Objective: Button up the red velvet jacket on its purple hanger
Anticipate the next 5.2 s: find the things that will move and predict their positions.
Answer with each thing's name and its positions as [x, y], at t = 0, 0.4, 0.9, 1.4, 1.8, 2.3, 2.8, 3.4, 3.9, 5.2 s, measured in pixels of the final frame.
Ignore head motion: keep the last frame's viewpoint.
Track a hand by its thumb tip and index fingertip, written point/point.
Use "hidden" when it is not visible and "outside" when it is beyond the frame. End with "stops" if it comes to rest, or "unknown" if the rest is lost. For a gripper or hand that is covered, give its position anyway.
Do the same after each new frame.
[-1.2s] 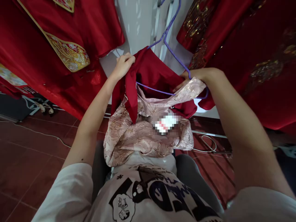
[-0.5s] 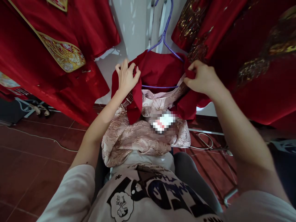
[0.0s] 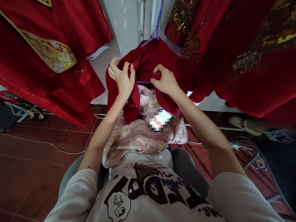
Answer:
red velvet jacket: [150, 73] [148, 76] [144, 76] [146, 76] [145, 76] [146, 75] [146, 76] [146, 76] [145, 79] [144, 79]
left hand: [136, 66]/[133, 67] [153, 67]/[149, 77] [146, 86]/[143, 84] [147, 89]/[147, 86] [149, 89]/[149, 87] [150, 86]/[150, 86] [150, 88]/[151, 88] [151, 88]/[152, 88] [130, 93]/[131, 94] [133, 94]/[133, 94]
right hand: [148, 80]/[152, 76] [146, 83]/[151, 80] [149, 87]/[152, 81] [154, 84]/[155, 80] [152, 83]/[153, 79] [152, 83]/[153, 78] [151, 85]/[153, 79] [153, 87]/[153, 78] [175, 96]/[176, 93] [135, 93]/[137, 91]

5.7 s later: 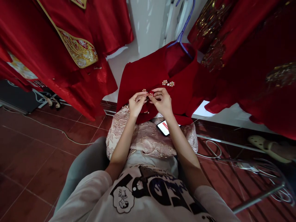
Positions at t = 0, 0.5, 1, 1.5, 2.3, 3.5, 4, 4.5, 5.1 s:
left hand: [146, 95]/[146, 94] [146, 97]/[146, 94] [146, 99]/[144, 95] [144, 114]/[147, 109] [148, 115]/[148, 113] [147, 115]/[148, 113] stops
right hand: [149, 96]/[153, 92] [150, 95]/[152, 91] [151, 97]/[152, 94] [160, 111]/[160, 108] [154, 114]/[154, 113] [151, 112]/[151, 110] [152, 120]/[152, 110] [153, 115]/[152, 113] [152, 116]/[152, 114]

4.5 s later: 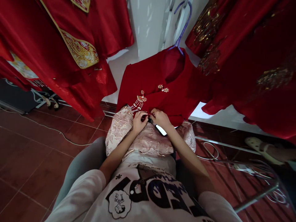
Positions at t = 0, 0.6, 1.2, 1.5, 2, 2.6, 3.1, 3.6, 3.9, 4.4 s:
left hand: [147, 117]/[148, 115] [146, 117]/[147, 114] [147, 116]/[148, 114] [146, 116]/[148, 115] [148, 116]/[149, 115] [148, 116]/[149, 116] [149, 116]/[148, 116] [148, 117]/[148, 115] [153, 97]/[148, 107] [146, 93]/[149, 92]
right hand: [152, 115]/[151, 114] [151, 117]/[151, 114] [151, 116]/[152, 114] [151, 115]/[152, 114] [152, 115]/[152, 114] [152, 116]/[152, 115] [151, 116]/[151, 115] [150, 117]/[151, 116] [154, 118]/[156, 117] [160, 117]/[164, 116]

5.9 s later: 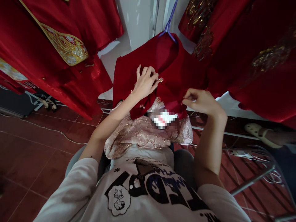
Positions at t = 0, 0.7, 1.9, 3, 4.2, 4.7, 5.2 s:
red velvet jacket: [156, 75] [157, 76] [154, 77] hidden [127, 103] stops
purple hanger: [166, 31] [166, 31] [166, 31] [166, 42] [167, 44] [167, 45] [165, 44]
pink brocade garment: [147, 132] [147, 132] [147, 132] [146, 119] [145, 121] [147, 119] [146, 124]
left hand: [158, 81]/[158, 81] [165, 75]/[160, 76] [153, 75]/[157, 73] unknown
right hand: [184, 102]/[186, 102] [182, 103]/[184, 103] [156, 64]/[164, 60] [197, 72]/[196, 75] [197, 69]/[191, 69] unknown

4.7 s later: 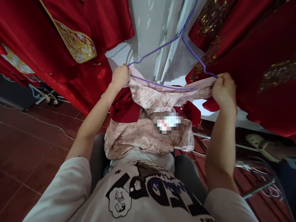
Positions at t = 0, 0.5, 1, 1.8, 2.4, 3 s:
pink brocade garment: [150, 122] [149, 127] [151, 127] [152, 128] [152, 128] [150, 128]
left hand: [128, 70]/[129, 70] [137, 93]/[138, 95] [167, 93]/[166, 94] [165, 98]/[162, 99] [173, 100]/[172, 100] [176, 101]/[174, 101]

